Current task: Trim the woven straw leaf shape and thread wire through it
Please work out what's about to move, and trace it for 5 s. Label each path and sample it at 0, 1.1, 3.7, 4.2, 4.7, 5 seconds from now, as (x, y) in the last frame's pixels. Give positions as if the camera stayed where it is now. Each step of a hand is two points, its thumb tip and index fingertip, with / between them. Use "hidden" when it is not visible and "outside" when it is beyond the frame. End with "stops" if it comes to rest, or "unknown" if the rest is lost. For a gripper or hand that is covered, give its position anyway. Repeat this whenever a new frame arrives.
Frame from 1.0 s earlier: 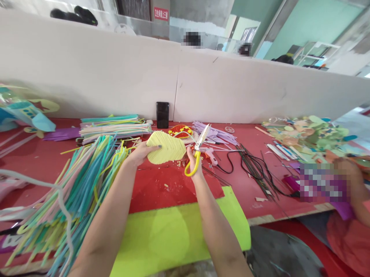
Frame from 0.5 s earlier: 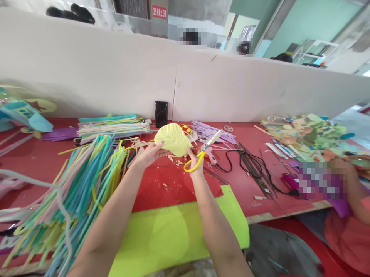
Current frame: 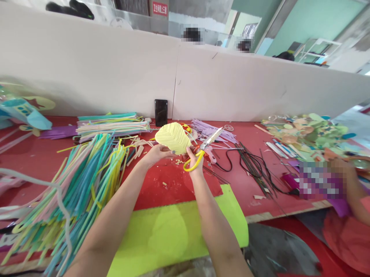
cream woven leaf shape: (173, 138) (165, 145) hidden (152, 134) stops
yellow-handled scissors: (201, 152) (193, 154) (178, 158) stops
left hand: (174, 153)/(176, 149) (167, 142)/(165, 131) unknown
right hand: (188, 147)/(187, 147) (179, 151)/(180, 156) (172, 154)/(166, 161) (173, 154)/(166, 162) (172, 155)/(165, 164) (173, 155)/(166, 165)

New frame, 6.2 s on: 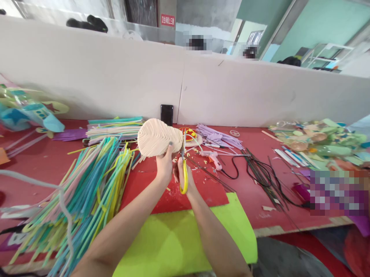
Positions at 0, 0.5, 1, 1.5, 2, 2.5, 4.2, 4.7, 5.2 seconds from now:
cream woven leaf shape: (159, 138) (159, 138) (156, 133) (169, 142) (184, 145) (177, 141) (159, 137) stops
yellow-handled scissors: (184, 162) (184, 162) (188, 159) (201, 156) (204, 156) (201, 156) (182, 163) stops
left hand: (172, 145)/(168, 139) (172, 145)/(168, 139) (168, 141)/(165, 135) (171, 155)/(172, 147) (181, 165)/(183, 161) (178, 153)/(180, 151) (172, 143)/(166, 137) stops
right hand: (180, 158)/(175, 172) (178, 160)/(175, 172) (185, 156)/(180, 167) (189, 153)/(191, 163) (190, 154)/(192, 158) (191, 152)/(188, 157) (177, 160)/(172, 167) unknown

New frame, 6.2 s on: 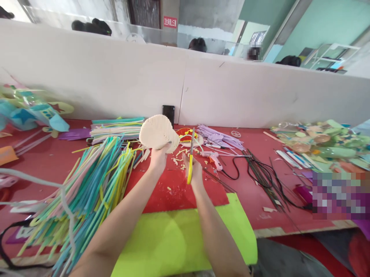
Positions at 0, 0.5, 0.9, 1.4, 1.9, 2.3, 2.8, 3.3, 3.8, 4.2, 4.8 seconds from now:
cream woven leaf shape: (158, 133) (166, 137) (186, 154) (171, 155) (174, 157) (171, 161) (167, 160) (167, 163) (167, 163) (162, 159) (172, 182)
yellow-handled scissors: (191, 158) (184, 167) (187, 164) stops
left hand: (172, 143)/(168, 135) (170, 150)/(169, 140) (182, 154)/(183, 156) (168, 158)/(170, 156) (147, 151)/(165, 150) (158, 153)/(161, 153) (146, 150)/(158, 150) (153, 153)/(155, 156) (153, 153)/(155, 155) (147, 151)/(149, 154) (161, 165)/(159, 172)
right hand: (184, 156)/(186, 165) (187, 159)/(192, 155) (197, 153)/(194, 148) (202, 152)/(199, 149) (184, 158)/(184, 158) (181, 160)/(180, 158) (177, 165)/(176, 158) (175, 167)/(175, 161) (175, 167)/(175, 161) (191, 155)/(187, 158) (193, 172)/(195, 167)

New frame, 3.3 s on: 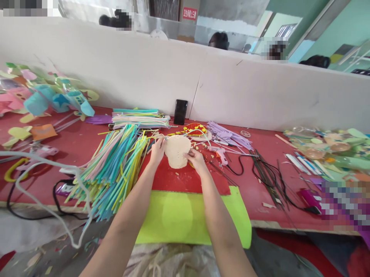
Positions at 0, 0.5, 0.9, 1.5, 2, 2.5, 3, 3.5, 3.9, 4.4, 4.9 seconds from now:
cream woven leaf shape: (177, 151) (177, 151) (173, 147) (181, 167) (178, 173) stops
pink marker pen: hidden hidden hidden hidden hidden (176, 133) (183, 121) (191, 162) (180, 198) (182, 194) (181, 199)
left hand: (166, 140)/(167, 143) (166, 141)/(167, 143) (161, 138)/(162, 142) (172, 152)/(170, 158) (169, 159)/(168, 165) (165, 159)/(166, 161) (162, 152)/(164, 152) (178, 178)/(175, 172) (175, 200)/(172, 202) (177, 197)/(177, 196) (179, 203)/(176, 205)
right hand: (185, 155)/(184, 150) (185, 155)/(184, 151) (200, 146)/(195, 149) (200, 163)/(201, 159) (205, 156)/(205, 154) (176, 136)/(175, 137) (182, 122)/(182, 122) (189, 169)/(185, 168) (189, 199)/(185, 200) (188, 197)/(180, 191) (189, 200)/(181, 197)

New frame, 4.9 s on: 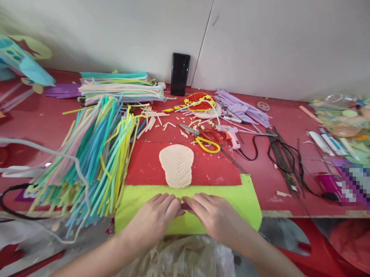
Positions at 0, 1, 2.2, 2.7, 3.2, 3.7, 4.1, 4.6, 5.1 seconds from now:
cream woven leaf shape: (177, 165) (178, 166) (176, 136) (177, 139) (174, 153) (173, 154) (172, 155) (182, 146) (182, 155)
pink marker pen: (183, 205) (265, 161) (229, 104) (242, 91) (236, 140) (218, 143) (243, 123) (263, 107) (235, 126)
red and yellow pipe-cleaner fan: (199, 101) (199, 101) (199, 101) (219, 75) (194, 141) (184, 146) (216, 120) (244, 96) (234, 110)
pale mint pipe cleaner: (209, 102) (209, 102) (239, 87) (232, 90) (227, 92) stops
left hand: (180, 212)/(177, 214) (166, 154)/(162, 152) (163, 124)/(162, 123) (163, 125)/(165, 126) (170, 133)/(171, 130) (168, 130)/(170, 128) (167, 130)/(167, 129) (167, 132)/(167, 132) (173, 142)/(172, 139)
right hand: (194, 209)/(183, 204) (254, 152)/(243, 149) (225, 102)/(231, 103) (236, 85)/(243, 89) (216, 131)/(229, 132) (202, 134)/(214, 137) unknown

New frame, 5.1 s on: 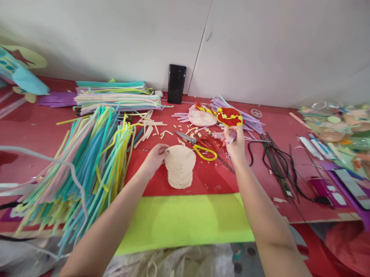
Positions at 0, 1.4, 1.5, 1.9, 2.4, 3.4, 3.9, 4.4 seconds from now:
cream woven leaf shape: (180, 165) (176, 162) (175, 162) (175, 164) (170, 164) (172, 160) stops
pink marker pen: (231, 135) (196, 160) (196, 160) (221, 152) (187, 154) (185, 160) stops
left hand: (171, 152)/(170, 149) (175, 192)/(187, 180) (174, 192)/(187, 181) (184, 200)/(186, 179) (183, 197)/(180, 178) (177, 191)/(179, 174) stops
right hand: (222, 133)/(224, 133) (190, 160)/(192, 157) (189, 160)/(193, 158) (213, 145)/(204, 145) (181, 146)/(180, 150) (177, 155)/(178, 157) stops

